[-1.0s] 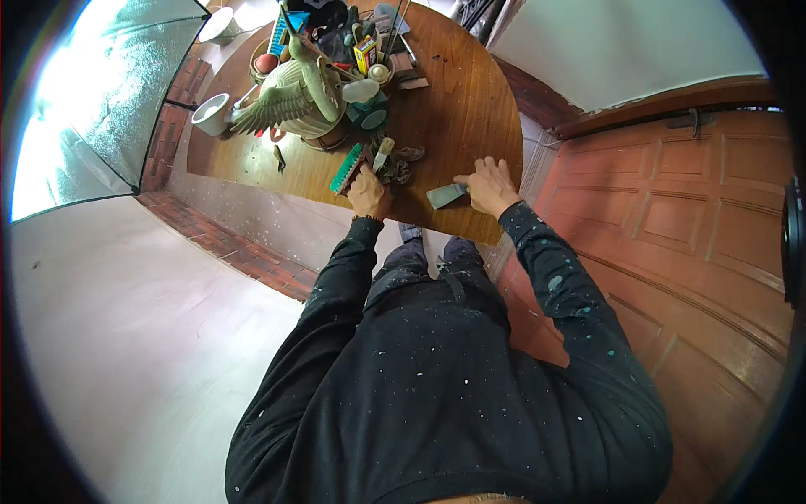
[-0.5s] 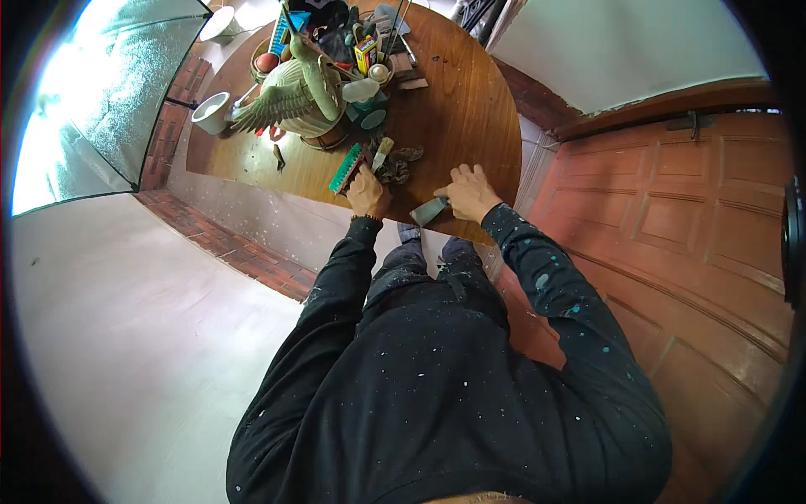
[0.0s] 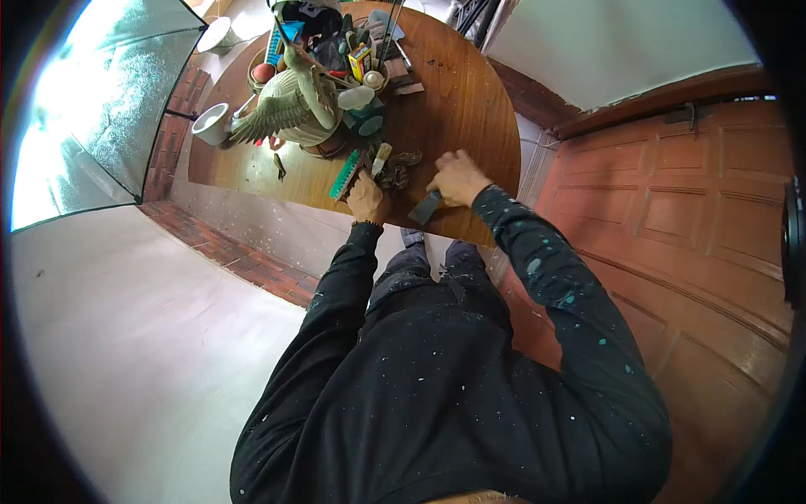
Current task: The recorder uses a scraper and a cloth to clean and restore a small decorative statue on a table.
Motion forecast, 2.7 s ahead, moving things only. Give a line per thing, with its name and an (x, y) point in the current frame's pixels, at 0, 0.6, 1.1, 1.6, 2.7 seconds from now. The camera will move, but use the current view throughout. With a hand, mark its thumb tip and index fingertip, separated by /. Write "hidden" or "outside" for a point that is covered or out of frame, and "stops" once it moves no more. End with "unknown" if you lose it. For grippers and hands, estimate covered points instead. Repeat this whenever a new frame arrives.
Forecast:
metal scraper: (426, 208) (465, 185) (464, 182) (484, 223) (503, 236)
right hand: (447, 193)/(438, 189) (484, 177)/(472, 172) (479, 171)/(482, 160) (513, 204)/(502, 199) (522, 222)/(518, 218)

